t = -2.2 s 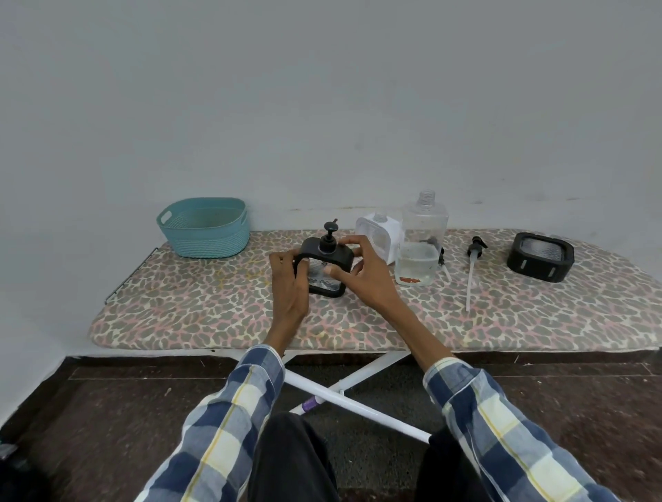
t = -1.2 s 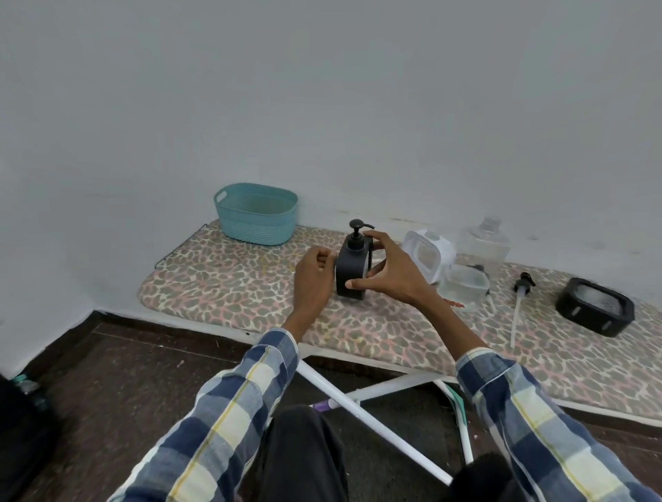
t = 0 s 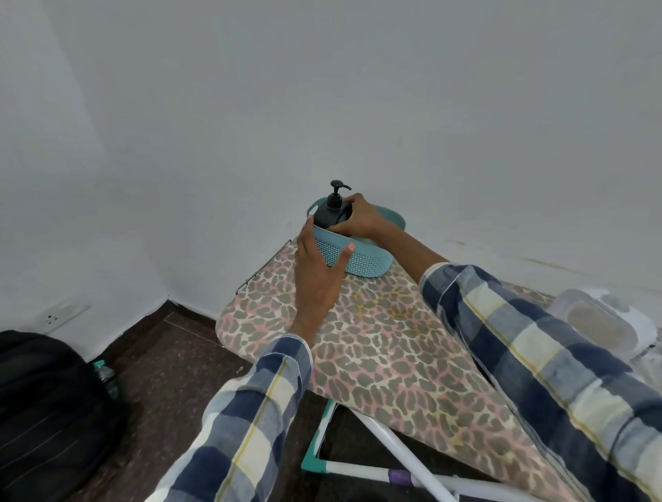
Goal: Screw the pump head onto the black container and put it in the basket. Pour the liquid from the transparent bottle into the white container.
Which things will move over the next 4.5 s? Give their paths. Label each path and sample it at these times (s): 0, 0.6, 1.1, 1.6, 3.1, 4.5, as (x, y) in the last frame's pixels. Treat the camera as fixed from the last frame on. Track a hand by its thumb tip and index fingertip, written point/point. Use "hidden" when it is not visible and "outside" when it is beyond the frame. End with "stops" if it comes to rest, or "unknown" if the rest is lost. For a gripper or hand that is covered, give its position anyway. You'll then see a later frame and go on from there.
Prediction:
white square container: (602, 324) (602, 324) (602, 324) (602, 324) (576, 337) (542, 342)
left hand: (350, 242)/(312, 215) (351, 245)/(311, 219) (478, 306)/(470, 275) (628, 347)/(595, 307) (568, 332)/(555, 314) (524, 333)/(524, 301)
right hand: (325, 231)/(345, 207) (370, 226)/(376, 208) (511, 310)/(506, 279) outside outside (652, 412)/outside

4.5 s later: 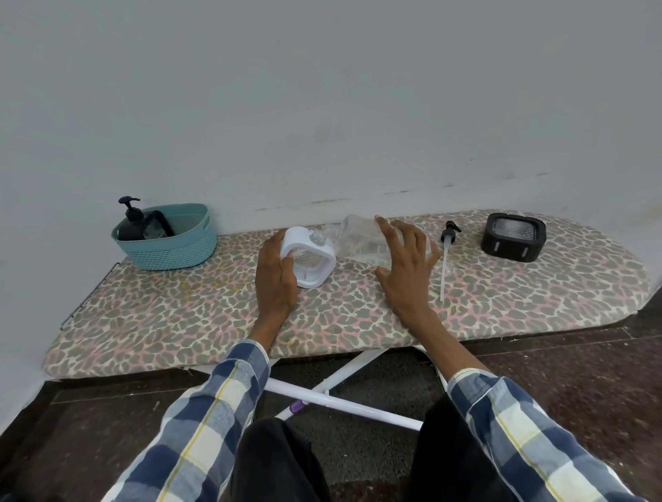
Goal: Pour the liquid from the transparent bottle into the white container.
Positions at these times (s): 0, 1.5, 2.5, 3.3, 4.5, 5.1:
transparent bottle: (372, 241) (375, 231) (374, 226) (373, 222) stops
right hand: (381, 271)/(383, 218) (396, 257)/(379, 207) (401, 247)/(375, 199) (403, 241)/(371, 195) stops

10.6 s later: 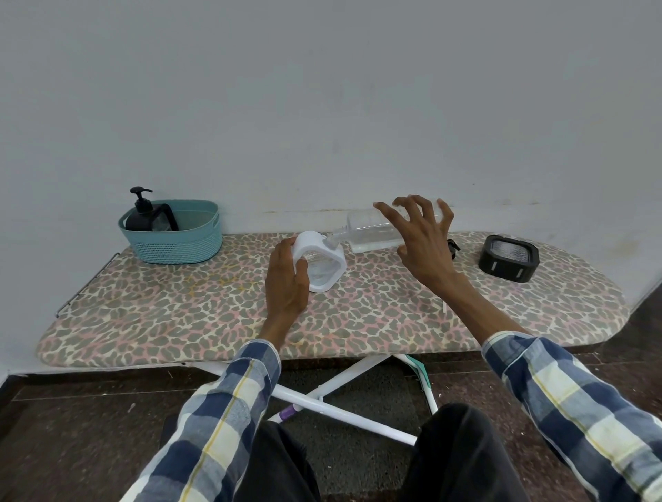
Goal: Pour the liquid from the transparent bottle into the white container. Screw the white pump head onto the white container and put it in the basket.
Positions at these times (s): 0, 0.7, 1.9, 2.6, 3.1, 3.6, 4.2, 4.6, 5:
white square container: (320, 261) (319, 261) (320, 262) (314, 259) (329, 265) (328, 260) stops
transparent bottle: (382, 229) (382, 229) (381, 235) (402, 234) stops
white pump head: hidden hidden hidden hidden hidden hidden (295, 263) (284, 231) (285, 221)
left hand: (300, 260)/(296, 245) (300, 260)/(296, 244) (300, 260)/(295, 244) (295, 258)/(292, 243) (307, 261)/(306, 254) (300, 258)/(304, 252) (297, 265)/(289, 259) (275, 240)/(278, 227) (265, 240)/(286, 213)
right hand: (414, 248)/(384, 204) (415, 246)/(384, 203) (404, 262)/(387, 212) (373, 257)/(414, 228) (361, 256)/(381, 248) (336, 262)/(354, 240) (342, 259)/(361, 240) (349, 260)/(358, 237) (352, 259)/(358, 236)

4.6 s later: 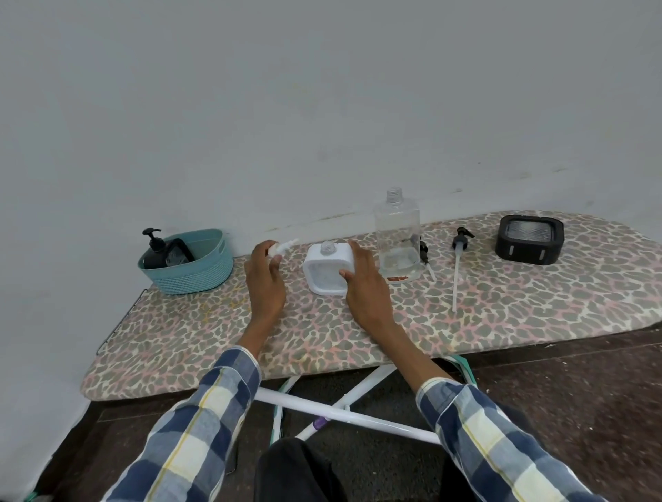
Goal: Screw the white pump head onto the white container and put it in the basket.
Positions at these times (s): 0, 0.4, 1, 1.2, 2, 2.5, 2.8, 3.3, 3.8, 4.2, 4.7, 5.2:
white pump head: (279, 248) (276, 239) (324, 224) (324, 226) (323, 234) (323, 235) stops
left hand: (272, 259)/(273, 246) (260, 261)/(275, 233) (305, 258)/(337, 239) (315, 261)/(352, 228) (330, 240)/(319, 235) (333, 240)/(322, 235) (326, 243)/(330, 234) (326, 245)/(331, 234) (328, 247)/(332, 234) (329, 247)/(322, 242) stops

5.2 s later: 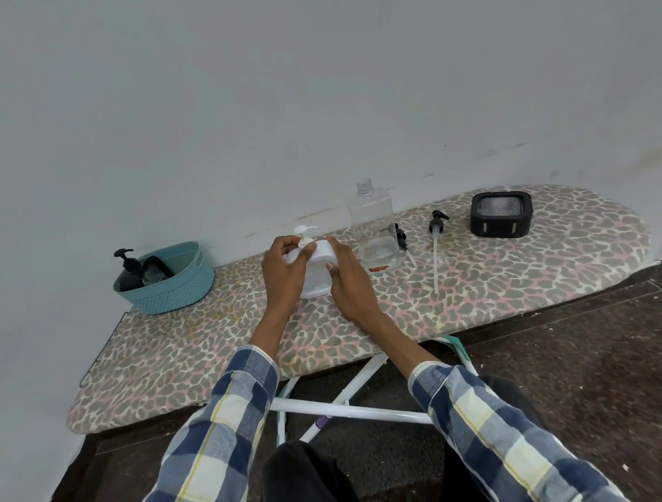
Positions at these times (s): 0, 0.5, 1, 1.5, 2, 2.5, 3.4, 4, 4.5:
white square container: (316, 269) (315, 269) (313, 271) (313, 272) (312, 273) (312, 274) (289, 277) (286, 282) (268, 299)
white pump head: (304, 235) (303, 237) (302, 238) (301, 239) (304, 241) (304, 242) (279, 247) (274, 250) (257, 264)
left hand: (310, 244)/(299, 240) (302, 247)/(306, 242) (311, 251)/(303, 246) (307, 250)/(307, 246) (299, 237)/(303, 226) (303, 232)/(311, 233) (272, 276)/(281, 280) (272, 279)/(271, 274) (229, 286)/(236, 287)
right hand: (330, 261)/(332, 238) (329, 260)/(329, 238) (331, 260)/(332, 237) (330, 262)/(328, 240) (332, 262)/(329, 238) (330, 260)/(324, 237) (280, 290)/(302, 269) (272, 300)/(299, 253) (283, 283)/(297, 295)

